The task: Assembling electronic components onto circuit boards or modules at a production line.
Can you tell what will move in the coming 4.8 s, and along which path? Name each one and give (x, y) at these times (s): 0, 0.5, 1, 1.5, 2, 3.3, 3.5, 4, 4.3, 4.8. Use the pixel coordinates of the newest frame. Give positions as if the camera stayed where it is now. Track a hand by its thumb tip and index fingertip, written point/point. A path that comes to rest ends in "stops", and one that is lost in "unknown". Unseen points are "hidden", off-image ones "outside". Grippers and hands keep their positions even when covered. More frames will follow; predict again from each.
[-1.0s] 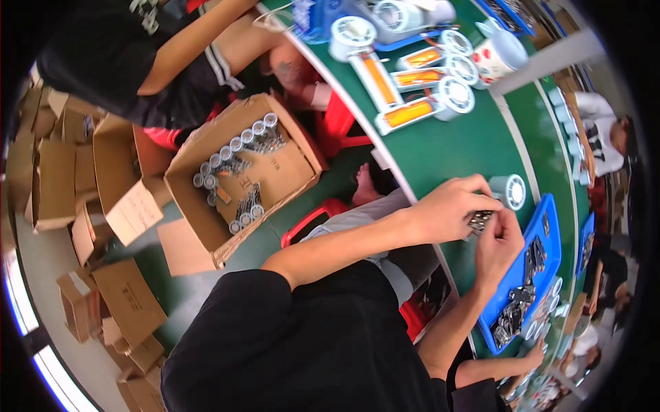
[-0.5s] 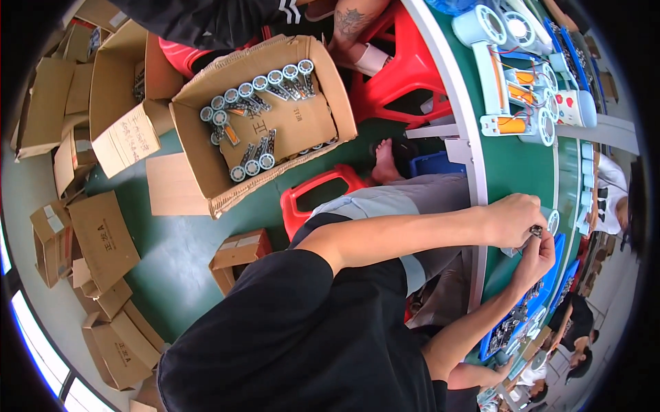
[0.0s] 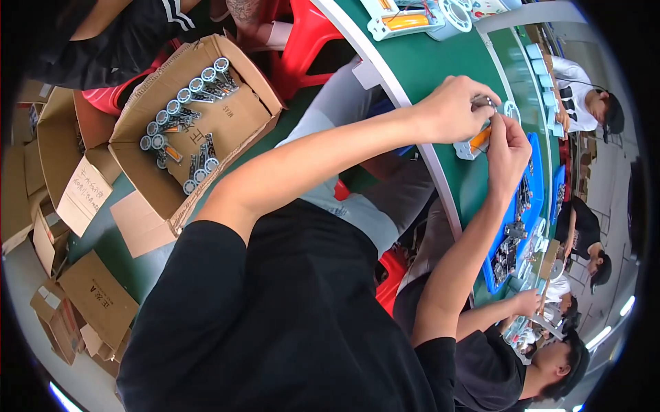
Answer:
light blue handheld fan housing: (483, 136) (483, 136) (483, 136) (483, 136) (483, 136) (477, 128) (480, 126) (476, 127) stops
black circuit board: (483, 102) (460, 107) (452, 122) (450, 116) (450, 125) (479, 154) (484, 162) (475, 153) (472, 162) (474, 166)
left hand: (488, 114)/(493, 110) (476, 119)/(485, 115) (468, 125)/(482, 119) (465, 120)/(481, 112) (462, 129)/(485, 123) (468, 137)/(481, 139) (470, 132)/(477, 133) (472, 130)/(479, 132) (459, 134)/(478, 134) (461, 134)/(485, 133)
right hand: (495, 120)/(490, 118) (482, 128)/(478, 126) (477, 128)/(476, 130) (476, 126)/(477, 129) (476, 133)/(478, 135) (465, 165)/(496, 154) (464, 165)/(493, 157) (461, 171)/(485, 159) stops

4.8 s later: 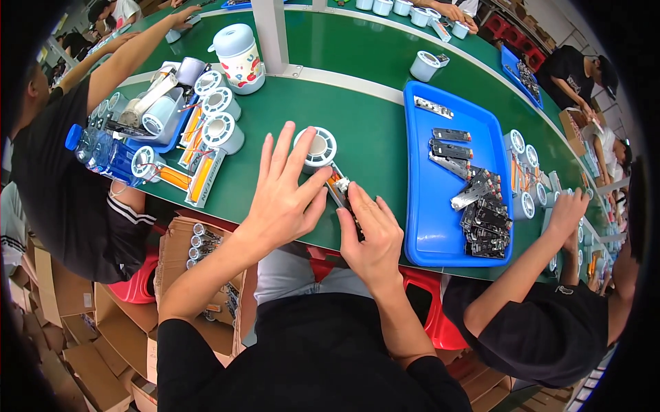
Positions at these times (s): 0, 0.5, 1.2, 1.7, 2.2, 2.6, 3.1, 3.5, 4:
light blue handheld fan housing: (325, 165) (324, 167) (327, 166) (326, 162) (330, 167) (330, 174) (326, 167) (390, 46) (397, 33)
black circuit board: (348, 201) (340, 188) (352, 188) (341, 185) (346, 181) (338, 176) (339, 174) (400, 61) hidden
left hand: (317, 189)/(328, 168) (306, 189)/(324, 168) (310, 187)/(324, 175) (308, 185)/(321, 170) (315, 169)/(328, 157) (313, 170)/(325, 162) (321, 160)/(335, 147) (298, 205)/(302, 196) (295, 211)/(295, 213)
right hand: (343, 212)/(350, 186) (340, 210)/(346, 182) (344, 201)/(349, 175) (338, 196)/(340, 172) (353, 199)/(358, 179) (344, 198)/(346, 173) (339, 185)/(341, 178) (382, 62)/(392, 67) (391, 45)/(396, 43)

